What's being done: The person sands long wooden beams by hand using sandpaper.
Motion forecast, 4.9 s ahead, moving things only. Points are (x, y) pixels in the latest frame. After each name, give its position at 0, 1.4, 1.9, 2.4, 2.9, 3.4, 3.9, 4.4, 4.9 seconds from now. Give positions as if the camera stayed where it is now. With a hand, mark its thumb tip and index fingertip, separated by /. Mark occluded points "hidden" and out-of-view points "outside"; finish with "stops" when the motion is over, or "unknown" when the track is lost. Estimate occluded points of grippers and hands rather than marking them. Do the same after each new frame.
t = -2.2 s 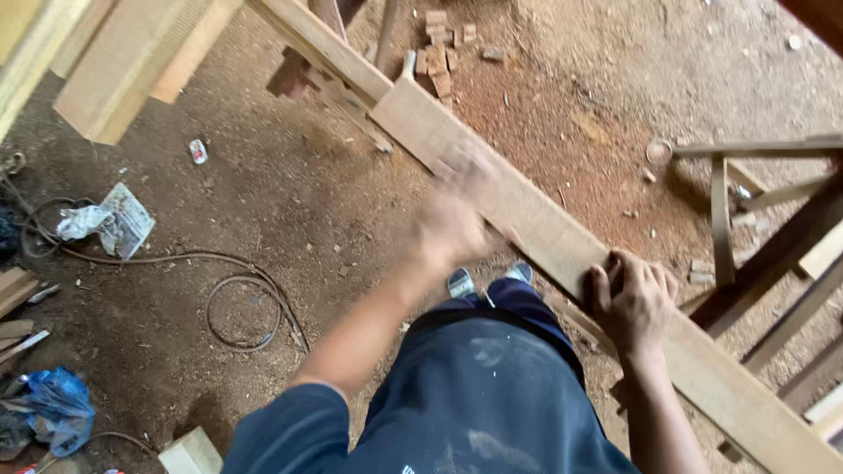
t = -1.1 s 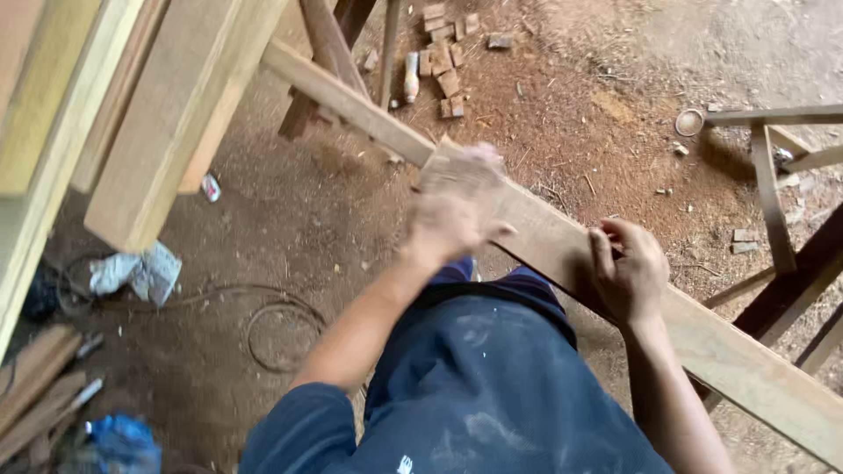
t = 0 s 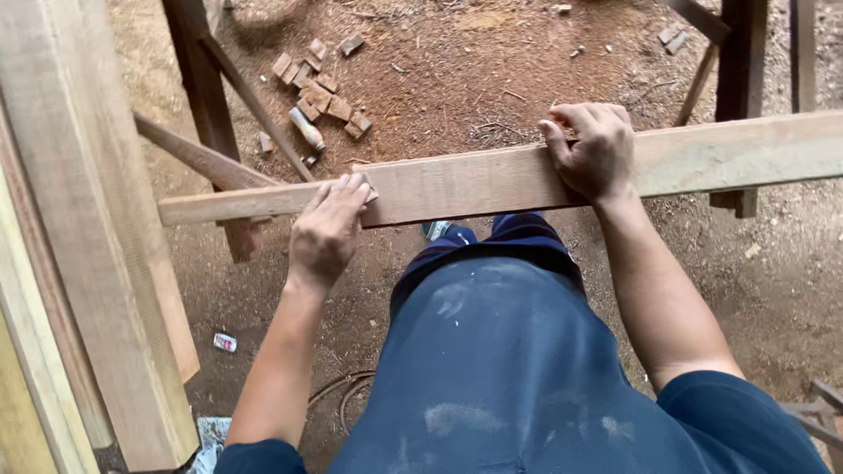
long wooden plank with cracked edge: (672, 158) (694, 167) (705, 156) (720, 173) (700, 163) (689, 151) (686, 166) (693, 171) (688, 174)
small folded sandpaper: (361, 192) hidden hidden hidden hidden (598, 184) (582, 196) (585, 202) (572, 205)
reddish-brown folded sandpaper: (565, 129) (671, 224) (699, 199) (725, 208) (771, 206) (780, 148) outside outside outside
left hand: (365, 195)/(375, 188) (591, 237)/(607, 178) (582, 181)/(607, 155) (575, 207)/(607, 163) (597, 191)/(630, 162) (611, 170)/(601, 144) (602, 190)/(581, 161) (601, 189)/(586, 160) (590, 181)/(579, 157)
right hand: (543, 121)/(554, 114) (717, 208)/(655, 214) (745, 166)/(705, 197) (777, 175)/(741, 205) (803, 196)/(794, 184) (768, 146)/(757, 125) outside outside (838, 173)/(808, 160)

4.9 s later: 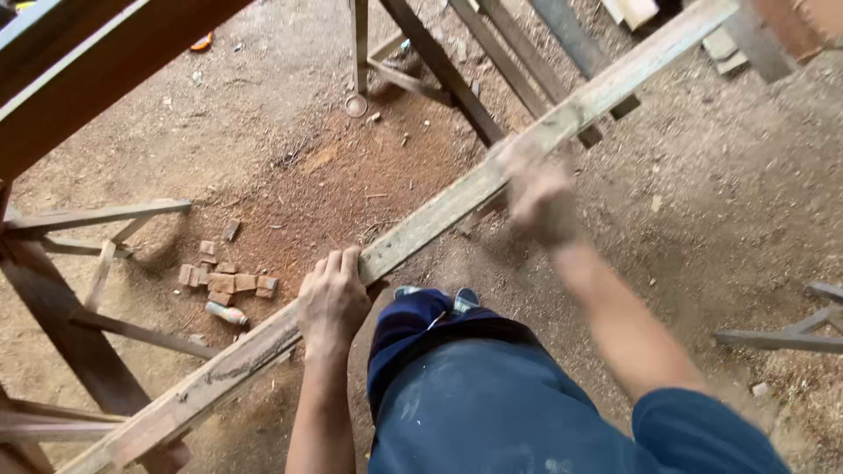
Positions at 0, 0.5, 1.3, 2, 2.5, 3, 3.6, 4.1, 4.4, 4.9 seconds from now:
long wooden plank with cracked edge: (448, 208) (458, 197) (431, 191) (461, 181) (469, 183) (474, 180) (449, 202) (462, 192) (469, 183) (471, 174)
small folded sandpaper: (373, 287) (375, 283) (441, 211) hidden hidden hidden hidden hidden (495, 197) (494, 187)
reddish-brown folded sandpaper: (514, 155) (535, 127) (453, 156) (568, 87) (560, 90) (569, 86) (576, 113) (688, 13) (688, 28) (698, 21)
left hand: (372, 261)/(356, 248) (379, 267)/(358, 233) (437, 188)/(416, 179) (499, 128)/(488, 149) (536, 146)/(503, 154) (542, 161)/(499, 122) (513, 184)/(466, 174) (506, 184)/(468, 176) (514, 185)/(469, 172) (513, 171)/(466, 167)
right hand: (506, 168)/(494, 164) (531, 136)/(529, 143) (466, 162)/(455, 166) (566, 86)/(565, 72) (557, 92)/(556, 72) (565, 82)/(562, 77) (595, 96)/(587, 84) (670, 18)/(667, 10) (681, 17)/outside (696, 21)/(687, 7)

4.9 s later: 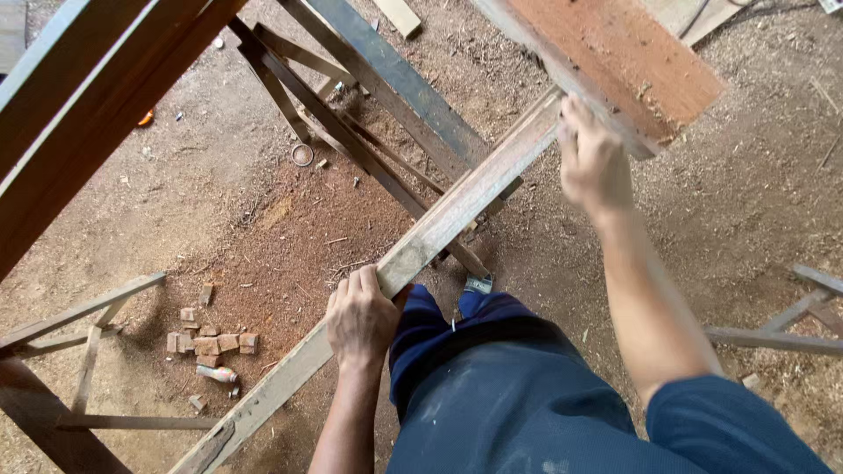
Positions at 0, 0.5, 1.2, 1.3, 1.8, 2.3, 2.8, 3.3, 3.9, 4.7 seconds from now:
long wooden plank with cracked edge: (375, 287) (372, 297) (369, 287) (370, 291) (367, 311) (378, 291) (405, 266) (398, 260) (406, 244) (347, 308)
small folded sandpaper: (399, 296) (398, 302) (401, 299) (400, 301) (378, 246) (425, 262) (294, 367) (256, 409) (343, 343) outside
reddish-brown folded sandpaper: (566, 116) (544, 101) (427, 235) (401, 256) (412, 271) (469, 188) (506, 150) (521, 126) hidden hidden
left hand: (415, 280)/(372, 277) (408, 280)/(371, 280) (409, 276)/(372, 281) (392, 274)/(372, 276) (416, 291)/(378, 245) (444, 275)/(440, 254) (299, 351)/(294, 340) (264, 391)/(268, 371) (325, 365)/(331, 340) outside
right hand: (562, 119)/(556, 101) (524, 104)/(537, 126) (418, 329)/(415, 226) (403, 352)/(388, 250) (407, 367)/(383, 267) (447, 199)/(470, 185) (485, 163)/(501, 144) (501, 134)/(507, 117) (493, 129)/(498, 102) (360, 327)/(310, 291)

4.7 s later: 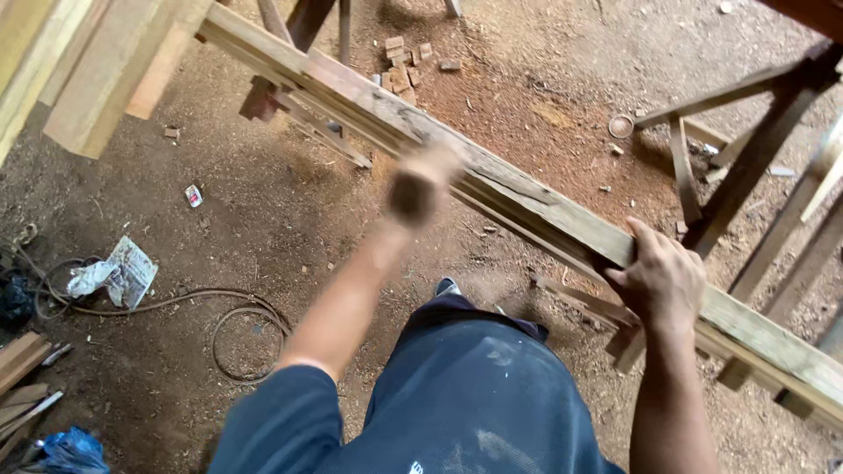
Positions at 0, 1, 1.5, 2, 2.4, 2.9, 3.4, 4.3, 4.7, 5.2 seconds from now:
long wooden plank with cracked edge: (619, 257) (602, 245) (574, 247) (560, 251) (558, 247) (568, 247) (569, 246) (583, 249) (560, 252) (562, 246)
small folded sandpaper: (445, 154) (379, 102) (391, 143) (357, 144) (388, 157) (370, 151) (383, 159) (430, 188) (461, 201) (399, 157)
left hand: (447, 147)/(458, 147) (368, 104)/(383, 102) (410, 167)/(418, 157) (390, 161)/(392, 147) (395, 166)/(402, 155) (376, 158)/(382, 155) (394, 163)/(398, 154) (429, 202)/(445, 187) (452, 198)/(464, 187) (393, 166)/(404, 157)
right hand: (596, 272)/(634, 219) (606, 275)/(642, 238) (493, 257)/(512, 189) (474, 241)/(488, 187) (487, 227)/(484, 215) (482, 219)/(483, 208) (482, 221)/(483, 200) (480, 215)/(491, 208) (486, 226)/(493, 215) (489, 216)/(495, 210)

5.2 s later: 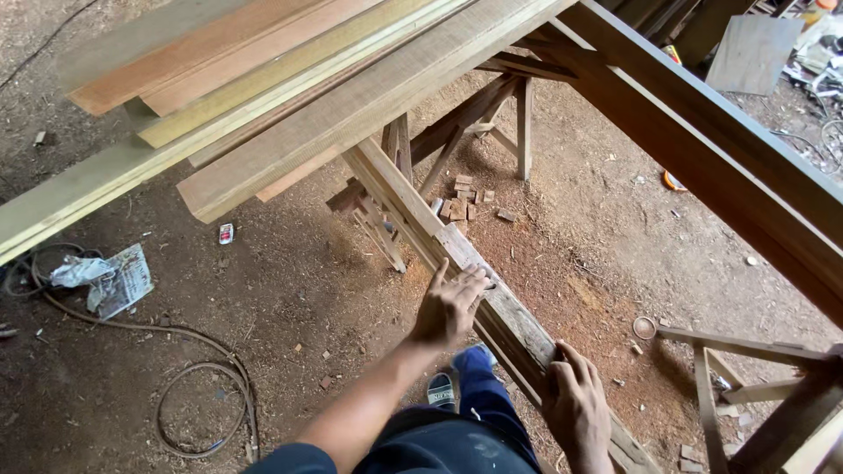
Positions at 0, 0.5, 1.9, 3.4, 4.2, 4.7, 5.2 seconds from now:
long wooden plank with cracked edge: (613, 435) (607, 434) (626, 458) outside outside outside (639, 473)
small folded sandpaper: (483, 279) (488, 279) (508, 295) (516, 296) (545, 342) (506, 329) (510, 297)
left hand: (475, 284)/(486, 280) (491, 277)/(492, 276) (500, 308)/(509, 300) (531, 328)/(538, 330) (555, 359)/(563, 354) (504, 313)/(513, 304) (492, 298)/(505, 292)
right hand: (546, 370)/(553, 367) (540, 367)/(554, 365) (534, 354)/(537, 324) (559, 352)/(570, 339) (564, 436)/(612, 403) (528, 367)/(539, 340) (518, 345)/(522, 334)

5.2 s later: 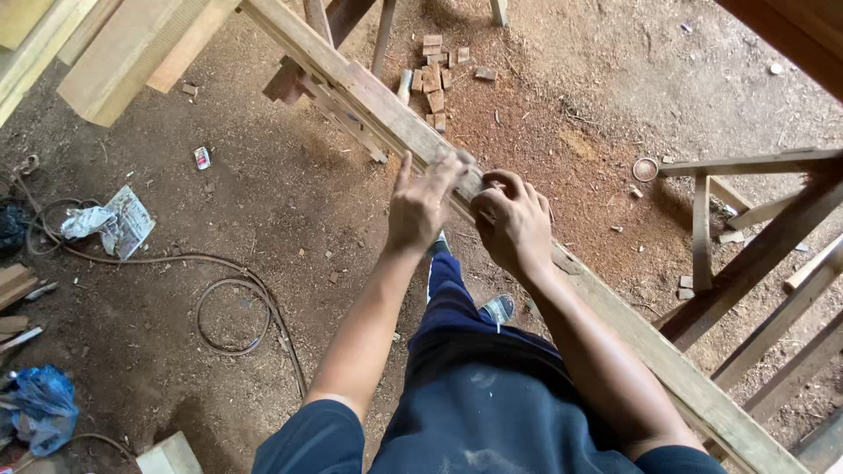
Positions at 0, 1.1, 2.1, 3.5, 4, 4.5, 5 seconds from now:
long wooden plank with cracked edge: (606, 309) (624, 326) (629, 309) (583, 324) (581, 317) stops
small folded sandpaper: (461, 165) (470, 170) (513, 200) (441, 151) (422, 145) (442, 178) (480, 214)
left hand: (442, 169)/(454, 160) (482, 183)/(487, 174) (488, 196)/(500, 188) (439, 176)/(451, 177) (445, 171)/(457, 174) (438, 172)/(447, 178) (475, 201)/(483, 217)
right hand: (477, 212)/(478, 200) (510, 249)/(532, 238) (526, 226)/(535, 206) (561, 272)/(574, 271) (577, 268)/(575, 276) (580, 272)/(584, 279) (571, 270)/(585, 281)

